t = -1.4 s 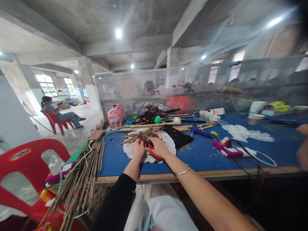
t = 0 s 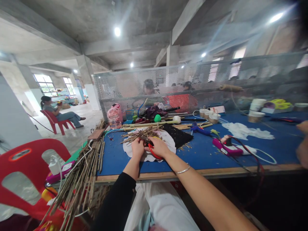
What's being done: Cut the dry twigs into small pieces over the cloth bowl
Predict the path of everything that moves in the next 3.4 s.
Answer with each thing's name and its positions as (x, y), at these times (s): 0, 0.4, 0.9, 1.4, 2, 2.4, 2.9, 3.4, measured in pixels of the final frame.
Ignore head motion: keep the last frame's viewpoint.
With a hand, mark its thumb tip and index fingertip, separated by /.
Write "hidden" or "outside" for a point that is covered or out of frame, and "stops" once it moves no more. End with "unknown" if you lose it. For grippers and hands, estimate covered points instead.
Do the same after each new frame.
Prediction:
scissors with red and yellow handles: (150, 146) (150, 146) (150, 146) (151, 135) (168, 138) (175, 130) (171, 138) (162, 142)
left hand: (142, 141)/(145, 142) (142, 140)/(145, 142) (142, 139)/(144, 143) (141, 137)/(143, 142) (143, 140)/(144, 141) (162, 149)/(162, 149) (151, 138)/(152, 140) (145, 134)/(143, 137)
right hand: (145, 149)/(148, 140) (145, 148)/(148, 143) (146, 147)/(149, 144) (152, 142)/(150, 140) (167, 145)/(163, 141) (170, 135)/(169, 131) (169, 142)/(169, 136) (159, 144)/(163, 139)

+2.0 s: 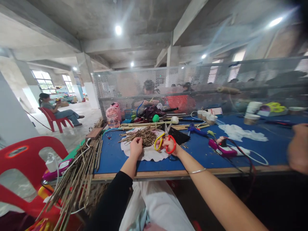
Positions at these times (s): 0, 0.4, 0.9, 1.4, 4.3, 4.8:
scissors with red and yellow handles: (166, 138) (172, 131) (169, 138) (160, 142) stops
left hand: (141, 139)/(143, 140) (160, 149)/(160, 148) (149, 138)/(149, 140) (143, 134)/(141, 136) (147, 137)/(142, 139) (147, 137)/(141, 139)
right hand: (164, 145)/(161, 141) (168, 136)/(167, 131) (167, 142)/(167, 136) (157, 144)/(161, 139) (150, 140)/(158, 149) (151, 139)/(158, 149)

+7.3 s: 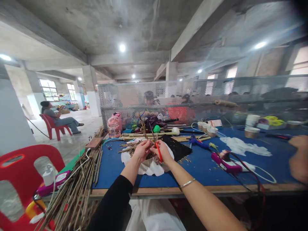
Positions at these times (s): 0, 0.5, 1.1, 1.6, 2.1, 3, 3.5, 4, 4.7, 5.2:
scissors with red and yellow handles: (156, 144) (158, 146) (163, 143) (162, 145) (163, 147) (158, 140) (160, 141) (162, 141) (164, 140) (164, 140)
thin dry twig: (145, 133) (142, 132) (149, 139) (150, 140) (148, 139) (147, 136) (149, 137) (152, 132) (156, 135) (155, 137)
left hand: (152, 142)/(151, 142) (143, 132)/(142, 131) (145, 134)/(145, 139) (145, 135)/(146, 136) (149, 138)/(148, 140) (149, 138)/(147, 139) (150, 139)/(148, 141) (151, 144)/(155, 145) (152, 141)/(152, 143) (151, 141)/(149, 143)
right hand: (150, 149)/(155, 145) (151, 151)/(155, 146) (156, 144)/(159, 146) (155, 146)/(158, 148) (156, 147)/(158, 151) (151, 144)/(154, 141) (153, 142)/(156, 143) unknown

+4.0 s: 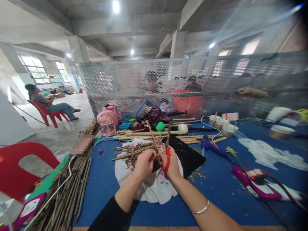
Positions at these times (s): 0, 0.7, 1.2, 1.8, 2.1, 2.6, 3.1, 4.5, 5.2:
scissors with red and yellow handles: (167, 150) (170, 149) (171, 150) (176, 147) (185, 145) (161, 158) (167, 151) (160, 160) (169, 151)
thin dry twig: (154, 139) (160, 142) (158, 146) (161, 154) (163, 157) hidden hidden hidden hidden
left hand: (153, 157)/(158, 158) (154, 154)/(154, 155) (153, 152)/(150, 152) (151, 151)/(148, 152) (152, 152)/(149, 153) (155, 153)/(153, 155) (150, 151)/(148, 152) (155, 154)/(153, 156) (158, 155)/(159, 158)

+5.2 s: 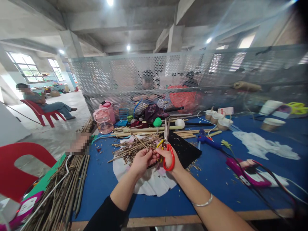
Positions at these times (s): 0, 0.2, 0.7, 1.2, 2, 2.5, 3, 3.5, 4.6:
scissors with red and yellow handles: (166, 146) (166, 146) (161, 151) (180, 168) (169, 165) (168, 166) (172, 170) (167, 169) (165, 161)
left hand: (155, 149)/(156, 153) (156, 150)/(155, 153) (148, 147)/(147, 151) (140, 157)/(142, 160) (144, 158)/(146, 157) (145, 159)/(147, 160) (140, 155)/(140, 148) (142, 158)/(138, 158) (147, 159)/(141, 161)
right hand: (156, 148)/(157, 148) (155, 148)/(158, 146) (153, 150)/(157, 150) (167, 163)/(178, 173) (158, 162)/(168, 173) (157, 163)/(171, 173) (159, 160)/(170, 177) (155, 161)/(167, 176) (155, 158)/(163, 170)

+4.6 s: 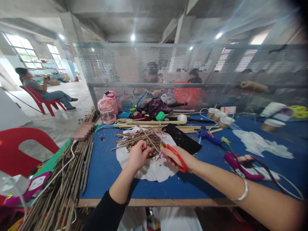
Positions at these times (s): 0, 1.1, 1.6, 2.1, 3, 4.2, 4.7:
scissors with red and yellow handles: (168, 151) (171, 151) (172, 161) (173, 161) (173, 162) (157, 145) (171, 142)
left hand: (151, 148)/(145, 150) (146, 146)/(147, 152) (150, 150)/(151, 155) (148, 150)/(149, 157) (149, 145)/(149, 151) (147, 147)/(145, 141) (145, 146)/(143, 141)
right hand: (159, 147)/(166, 159) (161, 143)/(167, 159) (161, 152)/(171, 168) unknown

